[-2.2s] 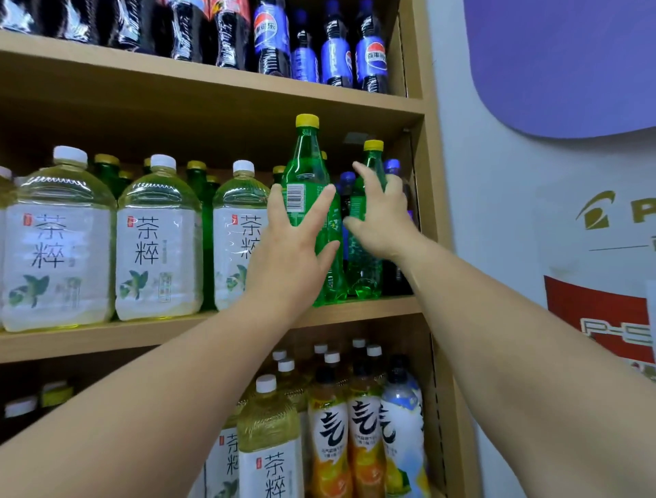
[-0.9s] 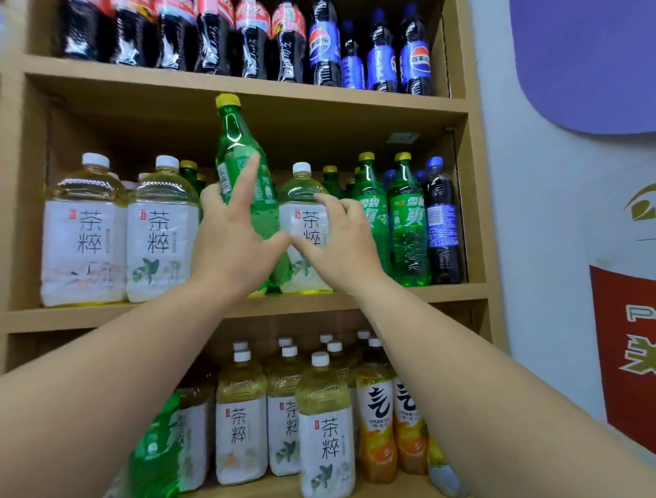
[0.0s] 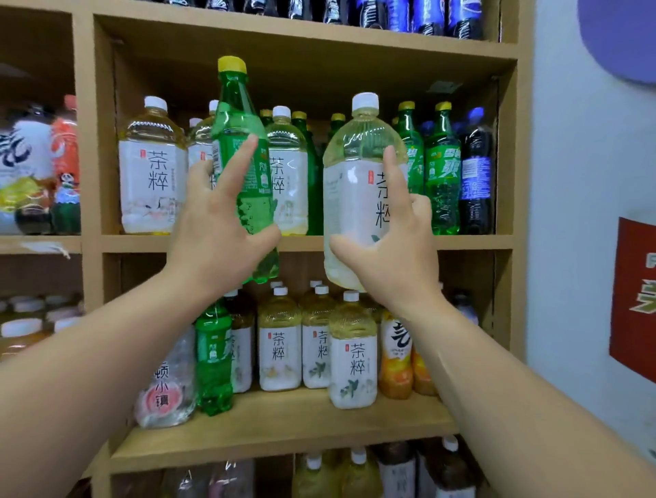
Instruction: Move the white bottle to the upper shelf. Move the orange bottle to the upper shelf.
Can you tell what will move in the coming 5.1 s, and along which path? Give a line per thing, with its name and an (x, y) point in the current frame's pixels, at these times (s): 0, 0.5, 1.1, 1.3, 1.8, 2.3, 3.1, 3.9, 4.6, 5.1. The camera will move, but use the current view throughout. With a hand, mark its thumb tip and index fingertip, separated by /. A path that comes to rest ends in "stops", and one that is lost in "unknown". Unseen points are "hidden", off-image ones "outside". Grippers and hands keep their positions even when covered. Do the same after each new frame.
green Sprite bottle: (244, 173) (214, 293) (235, 313) (254, 288) (353, 159) (362, 159) (374, 169) stops
large green tea bottle: (365, 193) (317, 346) (306, 361) stops
left hand: (275, 222)/(251, 132) (246, 331)/(223, 253) (259, 362)/(244, 291) (281, 339)/(264, 269) (376, 205)/(367, 123) (382, 186)/(344, 116) (379, 200)/(358, 173) (376, 193)/(349, 165) (364, 212)/(356, 186) (318, 392)/(286, 341)
right hand: (335, 236)/(398, 146) (289, 385)/(335, 316) (269, 396)/(317, 341) (300, 362)/(329, 324) (402, 200)/(406, 191) (407, 218)/(431, 191) (400, 219)/(442, 186) (428, 205)/(458, 192) (412, 233)/(430, 209) (350, 360)/(373, 321)

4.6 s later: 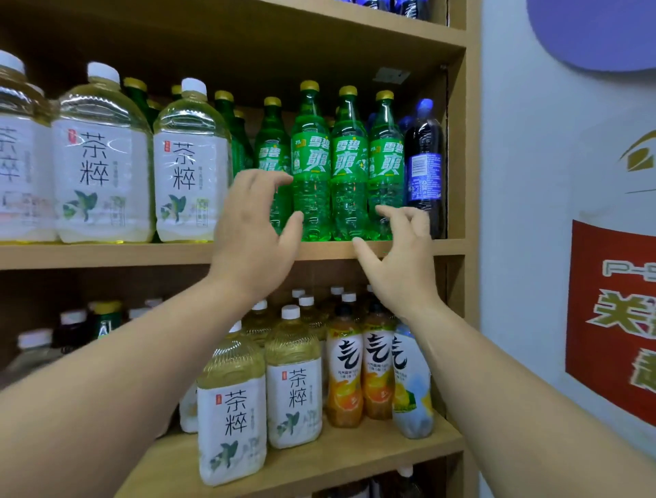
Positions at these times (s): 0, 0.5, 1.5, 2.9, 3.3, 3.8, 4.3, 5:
large green tea bottle: (232, 406) (232, 398) (233, 389) stops
white lemon soda bottle: (412, 378) (412, 378) (410, 376) (348, 385) (348, 386) (299, 372) outside outside
white lemon soda bottle: hidden hidden (421, 327) (415, 362) (419, 373) (382, 389) outside outside
left hand: (296, 213)/(286, 181) (245, 437)/(206, 374) (358, 411)/(333, 365) (360, 381)/(339, 344) (361, 382)/(338, 343) (317, 358)/(295, 322) outside outside
right hand: (356, 239)/(377, 210) (287, 392)/(316, 341) (385, 406)/(407, 388) (396, 351)/(418, 317) (398, 375)/(426, 324) (377, 376)/(394, 318) (123, 290)/(141, 207) outside

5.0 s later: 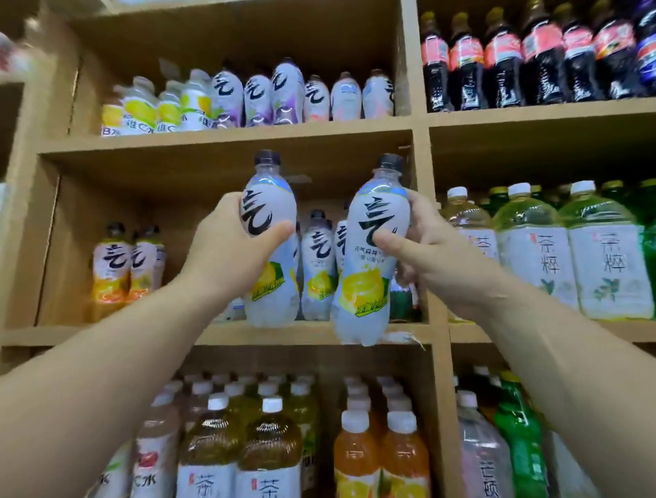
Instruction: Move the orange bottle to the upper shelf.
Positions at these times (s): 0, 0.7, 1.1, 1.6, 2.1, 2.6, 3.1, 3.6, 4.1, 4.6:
white lemon soda bottle: (271, 241) (265, 262) (264, 262) (263, 264) (268, 265) (267, 264) (291, 267) stops
white lemon soda bottle: (371, 252) (313, 259) (309, 259) (310, 259) (313, 261) (315, 260) stops
left hand: (287, 221)/(263, 206) (273, 275)/(247, 234) (264, 286)/(272, 261) (270, 299)/(272, 270) (274, 308)/(282, 274) (281, 303)/(276, 271) (399, 379)/(375, 325) outside outside outside
right hand: (375, 235)/(385, 192) (309, 240)/(323, 210) (302, 269)/(330, 228) (308, 291)/(330, 238) (309, 291)/(333, 246) (306, 292)/(327, 251) (470, 374)/(479, 351) outside outside outside

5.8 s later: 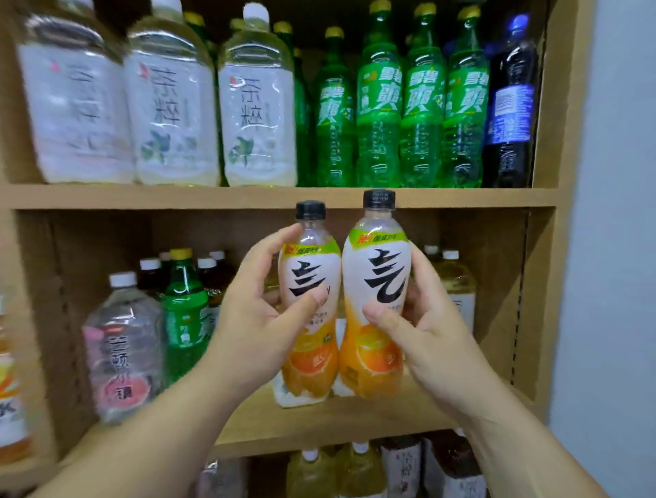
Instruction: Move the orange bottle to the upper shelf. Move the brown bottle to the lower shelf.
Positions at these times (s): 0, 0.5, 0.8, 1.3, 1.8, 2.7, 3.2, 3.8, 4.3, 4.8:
orange soda bottle: (310, 303) outside outside outside outside outside outside outside outside outside
orange soda bottle: (375, 295) outside outside outside outside outside outside outside outside outside
left hand: (322, 292)/(301, 230) outside outside outside outside outside outside outside outside outside
right hand: (366, 307)/(387, 238) outside outside outside outside outside outside outside outside outside

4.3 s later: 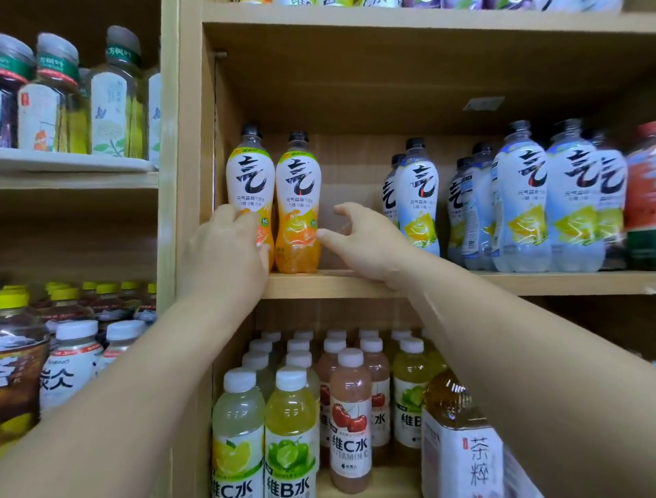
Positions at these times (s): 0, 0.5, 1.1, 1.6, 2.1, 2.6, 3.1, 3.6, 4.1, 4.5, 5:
orange soda bottle: (250, 197) (308, 215) (308, 215) (308, 215) hidden hidden hidden hidden hidden hidden hidden
large brown tea bottle: (461, 447) (461, 447) (461, 447) (461, 447) (469, 441) (496, 458) outside outside outside outside outside
large brown tea bottle: (550, 449) (550, 449) (550, 449) (550, 449) (541, 442) (581, 466) outside outside outside outside outside
left hand: (260, 244)/(249, 221) (539, 292)/(512, 266) outside (535, 424)/(480, 357) (494, 462)/(449, 376) (521, 486)/(480, 396) outside outside outside outside outside
right hand: (317, 227)/(335, 205) (635, 308)/(617, 290) outside (624, 442)/(600, 369) (526, 450)/(540, 371) (570, 464)/(598, 386) outside outside outside outside outside

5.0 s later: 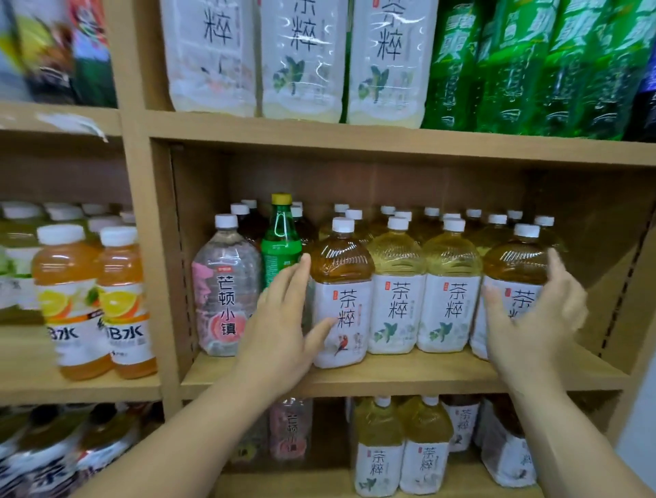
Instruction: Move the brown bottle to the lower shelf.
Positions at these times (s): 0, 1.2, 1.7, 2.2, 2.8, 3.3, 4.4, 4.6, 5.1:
clear bottle with pink label: (227, 287) (239, 291) (234, 301) (212, 356) outside (281, 478) (281, 454) stops
green Sprite bottle: (281, 252) (281, 252) (281, 252) (281, 252) (281, 252) (281, 252) (281, 252) (281, 252) (277, 278)
left hand: (334, 314)/(302, 247) (254, 302)/(253, 248) (247, 322)/(252, 270) (237, 352)/(229, 293) outside/(292, 465) (275, 491)/(276, 446) (268, 327)/(253, 295) (297, 292)/(277, 262) (290, 301)/(273, 261)
right hand: (491, 281)/(550, 253) (262, 255)/(266, 222) (275, 251)/(272, 227) (239, 381)/(249, 289) outside/(303, 447) (288, 496)/(302, 432) (341, 350)/(345, 343) (327, 339)/(348, 290) (326, 327)/(347, 284)

